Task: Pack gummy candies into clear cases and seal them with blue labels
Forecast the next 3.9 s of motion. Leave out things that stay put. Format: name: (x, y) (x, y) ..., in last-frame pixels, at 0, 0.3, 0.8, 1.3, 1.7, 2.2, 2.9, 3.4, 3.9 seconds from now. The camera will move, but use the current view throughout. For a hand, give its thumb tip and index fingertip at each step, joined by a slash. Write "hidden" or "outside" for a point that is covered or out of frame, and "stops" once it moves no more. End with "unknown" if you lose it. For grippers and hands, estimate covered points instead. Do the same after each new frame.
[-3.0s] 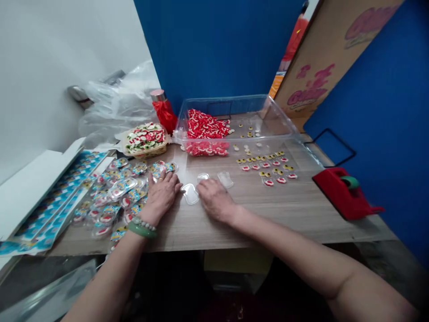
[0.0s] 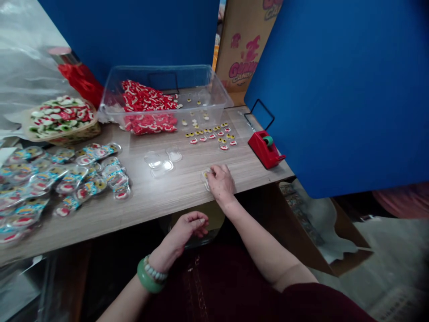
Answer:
clear case with gummy eyes and mouth: (206, 179) (201, 191) (199, 231) (214, 235) (214, 234) (225, 239) (216, 241) (218, 238) (218, 237)
blue bow-shaped label: hidden hidden hidden (293, 280) (270, 269) (292, 255) (214, 234) (216, 235) (219, 231)
left hand: (208, 219)/(207, 219) (203, 208)/(207, 207) (200, 228)/(203, 228) (217, 236)/(213, 234) (213, 237)/(214, 236) (226, 239)/(221, 242) (219, 241)/(217, 246) (220, 238)/(218, 241) (221, 237)/(217, 240)
right hand: (209, 172)/(208, 170) (205, 186)/(202, 185) (203, 222)/(202, 219) (236, 225)/(233, 224) (273, 269)/(272, 269) (292, 260)/(292, 262) (219, 236)/(220, 239) (220, 235)/(221, 238) (223, 234)/(222, 236)

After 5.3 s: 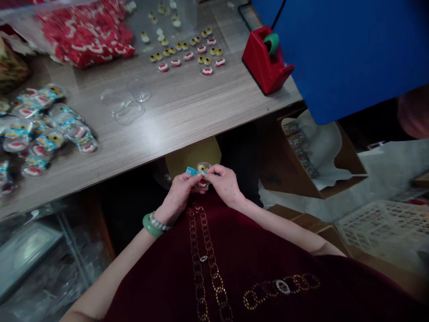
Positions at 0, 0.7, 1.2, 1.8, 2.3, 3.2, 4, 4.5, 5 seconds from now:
clear case with gummy eyes and mouth: (203, 176) (203, 176) (198, 177) (204, 177) (206, 178) (207, 174) (196, 173) (42, 142) (9, 167)
blue bow-shaped label: (200, 174) (204, 178) (199, 175) (201, 177) (205, 178) (201, 175) (195, 173) (51, 144) (56, 155)
clear plastic case lid: (129, 112) (129, 112) (129, 112) (129, 112) (129, 112) (129, 112) (129, 112) (129, 112) (155, 127)
left hand: (205, 174)/(204, 182) (202, 174)/(202, 181) (198, 173)/(198, 179) (203, 173)/(205, 181) (208, 175)/(208, 183) (197, 170)/(193, 171) (191, 169)/(195, 175) (51, 147)/(57, 144) (28, 112)/(32, 111)
right hand: (205, 174)/(206, 179) (209, 175)/(206, 177) (211, 179)/(211, 178) (207, 180)/(209, 178) (208, 181)/(209, 174) (205, 174)/(204, 174) (195, 174)/(195, 170) (134, 136)/(126, 133) (151, 131)/(156, 133)

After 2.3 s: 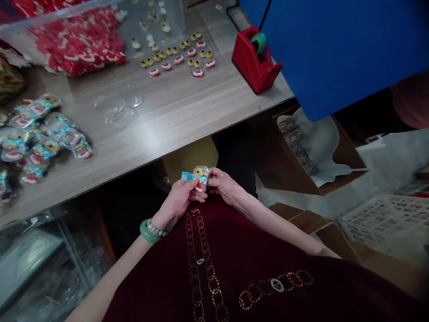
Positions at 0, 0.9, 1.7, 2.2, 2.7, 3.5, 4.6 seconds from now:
clear case with gummy eyes and mouth: (200, 179) (200, 175) (189, 174) (37, 151) (5, 177) (58, 179) (65, 165)
blue bow-shaped label: (198, 179) (195, 176) (189, 175) (51, 152) (53, 162) (58, 178) (63, 166)
clear plastic case lid: (123, 117) (123, 117) (123, 117) (123, 117) (148, 131) (152, 130) (152, 130)
clear case with gummy eyes and mouth: (151, 68) (151, 68) (151, 68) (151, 68) (151, 68) (171, 109) (172, 109)
yellow sheet of blue labels: (190, 155) (190, 155) (190, 155) (190, 155) (190, 155) (190, 155) (186, 169)
left hand: (202, 176)/(202, 184) (190, 172)/(187, 173) (184, 170)/(189, 177) (46, 155)/(52, 152) (22, 122)/(26, 122) (83, 178)/(82, 178) (141, 207)/(144, 204)
right hand: (203, 182)/(203, 175) (198, 176)/(198, 175) (188, 175)/(188, 171) (126, 141)/(119, 138) (144, 135)/(149, 137) (171, 126)/(167, 124) (200, 157)/(197, 150)

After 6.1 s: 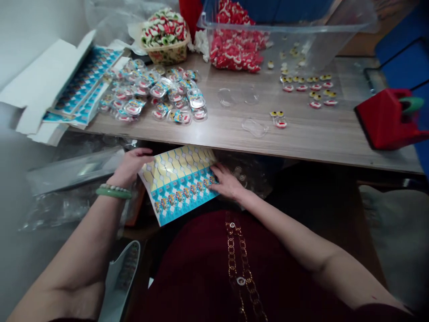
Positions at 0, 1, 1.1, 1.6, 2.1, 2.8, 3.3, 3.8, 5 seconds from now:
yellow sheet of blue labels: (181, 182) (192, 175) (191, 176) (189, 174) (193, 174) (203, 171) (204, 176) (205, 182) (199, 173)
blue bow-shaped label: hidden (167, 189) (166, 189) (170, 186) (174, 185) (180, 182) (298, 184) (355, 199) (326, 195)
left hand: (156, 161)/(153, 155) (167, 206)/(165, 208) (164, 204)/(165, 207) (168, 199)/(168, 208) (173, 197)/(172, 205) (178, 196)/(178, 192) unknown
right hand: (211, 186)/(209, 168) (174, 203)/(172, 206) (175, 202)/(172, 206) (171, 200)/(173, 208) (175, 200)/(177, 208) (175, 198)/(176, 202) (318, 198)/(314, 200) (313, 197)/(308, 201) (196, 199)/(192, 201)

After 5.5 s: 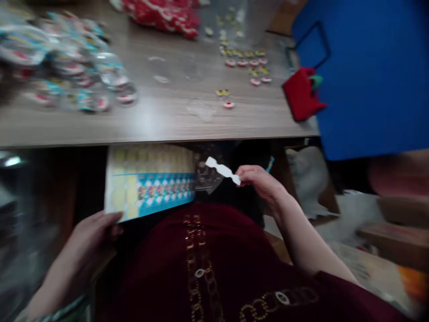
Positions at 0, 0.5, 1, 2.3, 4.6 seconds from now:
yellow sheet of blue labels: (151, 182) (148, 178) (145, 175) (142, 174) (146, 182)
blue bow-shaped label: (223, 171) (265, 186) (267, 193) stops
right hand: (242, 180)/(239, 182) (272, 190)/(269, 192) (153, 202)/(149, 202) (148, 196)/(145, 203) (262, 206)/(262, 212)

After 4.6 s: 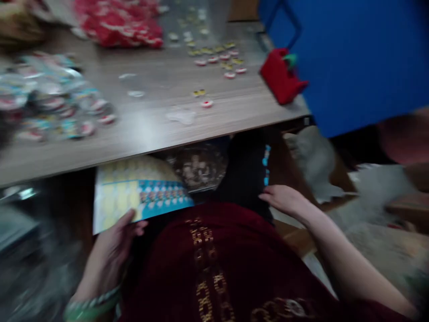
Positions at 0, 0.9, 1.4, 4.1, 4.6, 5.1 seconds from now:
yellow sheet of blue labels: (141, 192) (131, 188) (126, 189) hidden (130, 189) (129, 186)
blue bow-shaped label: hidden (124, 195) (125, 194) (259, 150) (241, 151) (241, 151)
right hand: (259, 196)/(261, 202) (147, 208)/(148, 214) (143, 211)/(150, 216) (265, 161)/(262, 161) (145, 205)/(142, 206) (146, 211)/(152, 209)

